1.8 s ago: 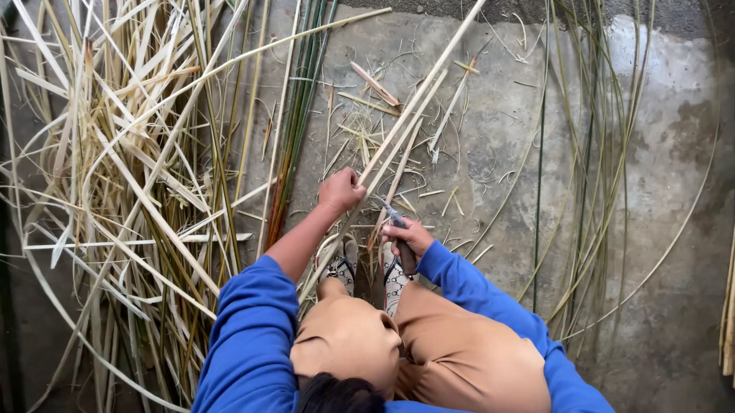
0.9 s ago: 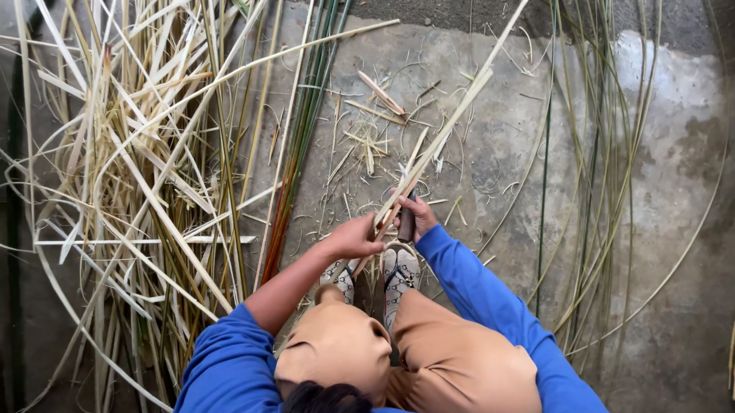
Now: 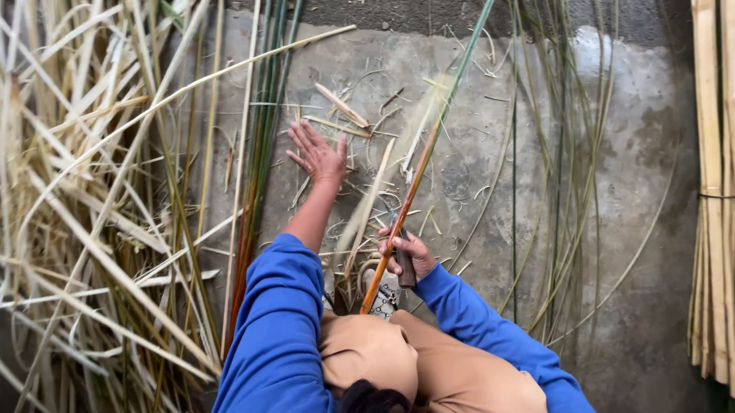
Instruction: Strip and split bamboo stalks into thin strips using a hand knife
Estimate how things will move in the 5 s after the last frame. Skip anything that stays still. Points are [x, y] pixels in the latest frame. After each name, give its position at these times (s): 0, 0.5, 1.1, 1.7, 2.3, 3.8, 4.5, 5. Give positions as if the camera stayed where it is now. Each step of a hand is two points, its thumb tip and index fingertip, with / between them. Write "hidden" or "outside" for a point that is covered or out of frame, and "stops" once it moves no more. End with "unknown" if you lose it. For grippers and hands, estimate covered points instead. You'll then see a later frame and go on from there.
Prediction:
long bamboo slat with orange end: [427, 151] [423, 152] [424, 160] [423, 167] [435, 161] [436, 159] [430, 171] [431, 162]
green bamboo strip with pale underside: [377, 189] [362, 148] [355, 188] [399, 213] [412, 207] [415, 203] [406, 220] [412, 213]
short pinkish bamboo offcut: [342, 106] [374, 124] [382, 126] [382, 126] [382, 126] [384, 154] outside outside
handful of bamboo shavings: [339, 149] [346, 180] [357, 181] [357, 181] [372, 154] [347, 196] [3, 287] hidden
left hand: [345, 136]/[303, 122] [378, 178]/[375, 141] [346, 216]/[339, 210] [356, 272]/[370, 250] [386, 162]/[358, 114] [376, 186]/[380, 170] [107, 210]/[7, 198] [331, 231]/[297, 192]
right hand: [397, 240]/[383, 230] [392, 236]/[383, 228] [378, 229]/[375, 229] [384, 238]/[378, 234] [392, 235]/[387, 232] [393, 236]/[387, 234] [394, 244]/[386, 237] [397, 236]/[390, 233]

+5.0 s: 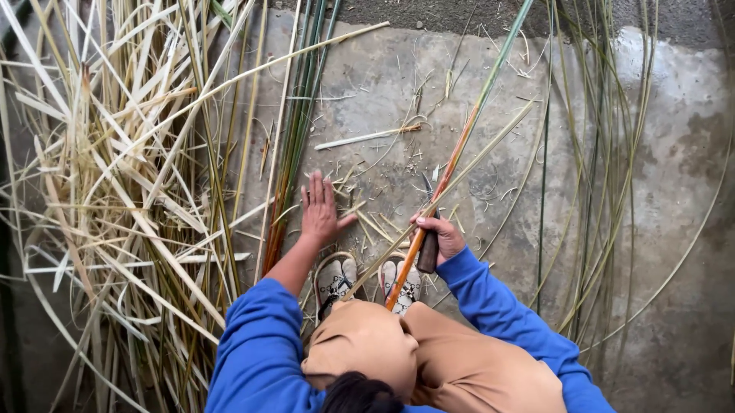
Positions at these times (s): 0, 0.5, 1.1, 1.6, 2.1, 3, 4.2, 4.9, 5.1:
hand knife with dark handle: [431, 227] [431, 226] [430, 234] [436, 227] [434, 226] [419, 235] [470, 175] [422, 254] [432, 242]
long bamboo slat with orange end: [458, 149] [462, 126] [471, 194] [446, 141] [437, 123] [598, 389] stops
green bamboo strip with pale underside: [436, 201] [440, 198] [436, 209] [440, 204] [433, 203] [325, 199] [380, 319] [358, 310] [360, 274]
short white bamboo sliver: [362, 138] [389, 129] hidden hidden hidden hidden hidden hidden hidden
long curved pale bamboo strip: [227, 83] [227, 83] [227, 83] [213, 82] hidden hidden hidden hidden hidden
left hand: [356, 218]/[327, 178] [369, 153]/[365, 144] [179, 136]/[134, 115] [224, 108]/[201, 80] [146, 110]/[103, 84] [324, 213]/[323, 201] [371, 368]/[385, 352] [373, 317]/[374, 296] [395, 217]/[394, 198]
right hand: [420, 222]/[414, 219] [419, 219]/[414, 216] [419, 228]/[414, 226] [423, 225]/[418, 222] [424, 222]/[417, 217] [409, 244]/[411, 240] [446, 159]/[466, 157] [392, 236]/[397, 226] [409, 207]/[402, 202]

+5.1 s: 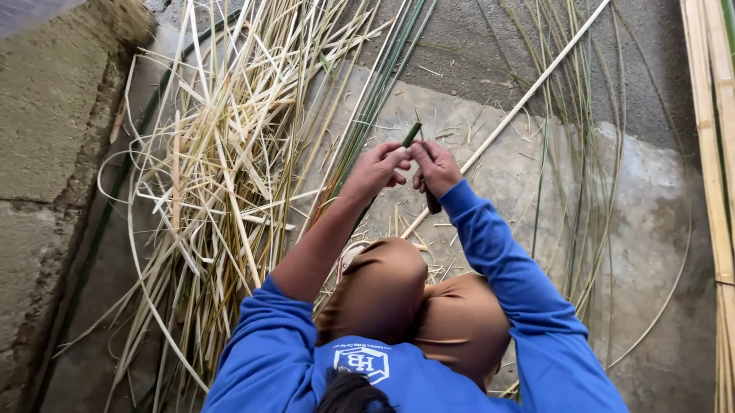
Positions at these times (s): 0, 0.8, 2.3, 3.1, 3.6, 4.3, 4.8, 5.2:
hand knife with dark handle: [427, 178] [448, 180] [469, 192] [469, 204] [420, 162] [397, 169] [407, 160] [406, 153]
green bamboo strip with pale underside: [370, 197] [381, 198] [371, 206] [366, 193] [379, 189] [372, 186] [372, 173] [390, 175]
left hand: [402, 148]/[404, 143] [402, 150]/[408, 156] [391, 171]/[396, 175] [372, 192]/[373, 176] [383, 190]/[384, 175] [373, 184]/[375, 171] [373, 172]/[373, 162] [387, 177]/[388, 168]
right hand: [413, 142]/[409, 146] [436, 153]/[418, 136] [464, 166]/[460, 167] [480, 188]/[452, 202] [403, 175]/[409, 179] [399, 146]/[393, 180] [382, 175]/[396, 173] [385, 167]/[392, 172]

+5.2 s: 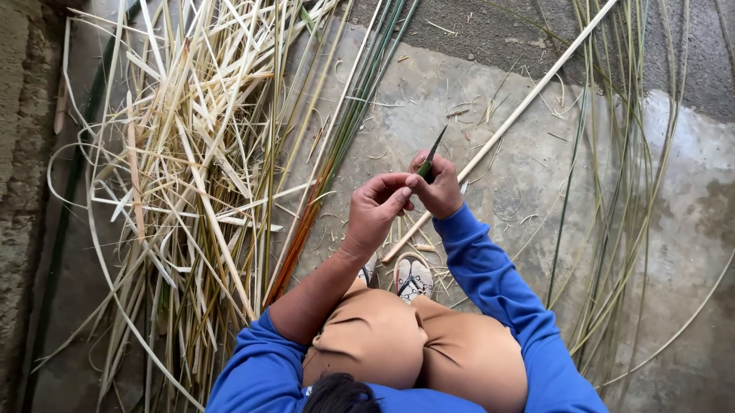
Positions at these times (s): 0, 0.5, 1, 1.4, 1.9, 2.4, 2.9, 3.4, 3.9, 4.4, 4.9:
hand knife with dark handle: [431, 158] [443, 158] [442, 164] [441, 163] [436, 174] [430, 167] [471, 130] [461, 137] [441, 163] [453, 157] [457, 146]
green bamboo strip with pale underside: [411, 185] [419, 185] [420, 185] [418, 188] [416, 195] [409, 197] [422, 187] [424, 194] [422, 189] stops
left hand: [409, 190]/[410, 178] [414, 192]/[413, 180] [414, 197]/[414, 187] [416, 197]/[415, 186] [413, 200]/[413, 189] [410, 194]/[409, 184] [399, 213]/[403, 214] [407, 209]/[411, 218] [409, 199]/[414, 206] [419, 195]/[423, 206] [405, 207]/[412, 221]
right hand: [406, 177]/[414, 178] [411, 171]/[419, 180] [412, 170]/[422, 184] [414, 165]/[421, 185] [417, 166]/[424, 187] [415, 168]/[420, 186] [465, 131]/[453, 146] [428, 162]/[445, 162] [410, 183]/[430, 181] [452, 151]/[442, 179] [423, 166]/[444, 157]

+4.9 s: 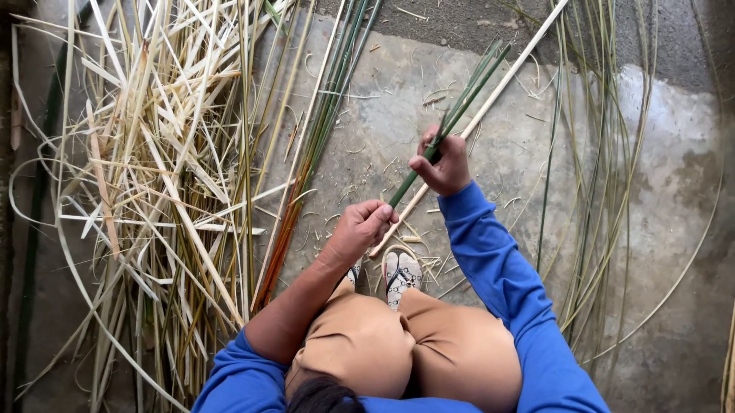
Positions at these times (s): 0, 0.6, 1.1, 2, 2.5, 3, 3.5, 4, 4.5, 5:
hand knife with dark handle: [436, 140] [431, 152] [425, 159] [445, 140] [435, 149] [425, 162] [466, 114] [453, 140] [444, 163] [473, 132]
green bamboo strip with pale underside: [408, 184] [409, 186] [408, 187] [416, 181] [418, 177] [423, 173] [430, 168] [434, 169] [436, 175] [446, 170]
left hand: [387, 206]/[395, 220] [395, 197]/[400, 212] [396, 197]/[400, 211] [389, 209]/[397, 218] [397, 197]/[403, 209] [399, 195]/[404, 207] [385, 223]/[391, 233] [396, 212]/[402, 225] [412, 200]/[414, 214] [397, 217]/[404, 231]
right hand: [403, 163]/[424, 152] [399, 178]/[416, 176] [402, 178]/[414, 176] [425, 157]/[428, 154] [404, 173]/[415, 173] [420, 162]/[415, 182] [460, 124]/[442, 146] [423, 163]/[430, 166] [451, 157]/[430, 178] [467, 141]/[461, 146]

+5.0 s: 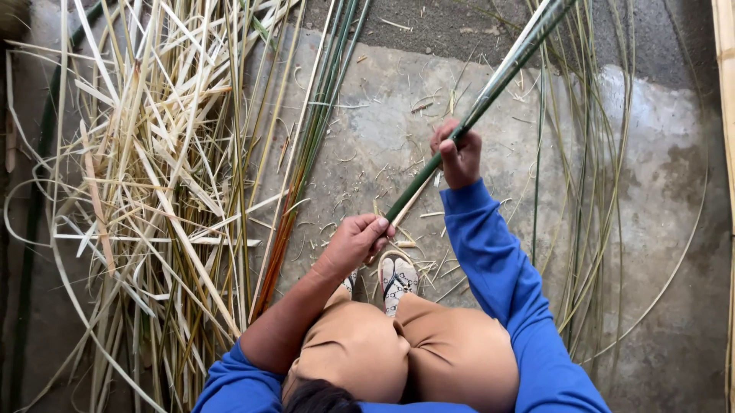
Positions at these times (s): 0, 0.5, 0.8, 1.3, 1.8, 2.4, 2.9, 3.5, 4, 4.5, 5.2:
hand knife with dark handle: [450, 132] [438, 148] [440, 156] [417, 175] [449, 139] [447, 143] [433, 165] [467, 145] [459, 160] [445, 172] [485, 148]
green bamboo strip with pale underside: [427, 170] [425, 167] [430, 173] [424, 177] [428, 169] [428, 173] [431, 171] [445, 170] [443, 175] [442, 176] [457, 174]
left hand: [382, 218]/[390, 232] [387, 211]/[394, 227] [393, 212]/[398, 228] [397, 203]/[403, 220] [386, 216]/[394, 232] [395, 214]/[400, 231] [405, 199]/[411, 215] [392, 224]/[397, 241] [403, 219]/[405, 239] [411, 210]/[417, 226] [402, 226]/[407, 242]
right hand: [444, 140]/[440, 146] [407, 174]/[423, 164] [426, 167]/[427, 177] [416, 173]/[412, 195] [426, 151]/[429, 155] [422, 159]/[428, 165] [418, 167]/[417, 181] [444, 153]/[453, 151] [432, 178]/[442, 168] [426, 177]/[427, 184] [461, 153]/[472, 152]

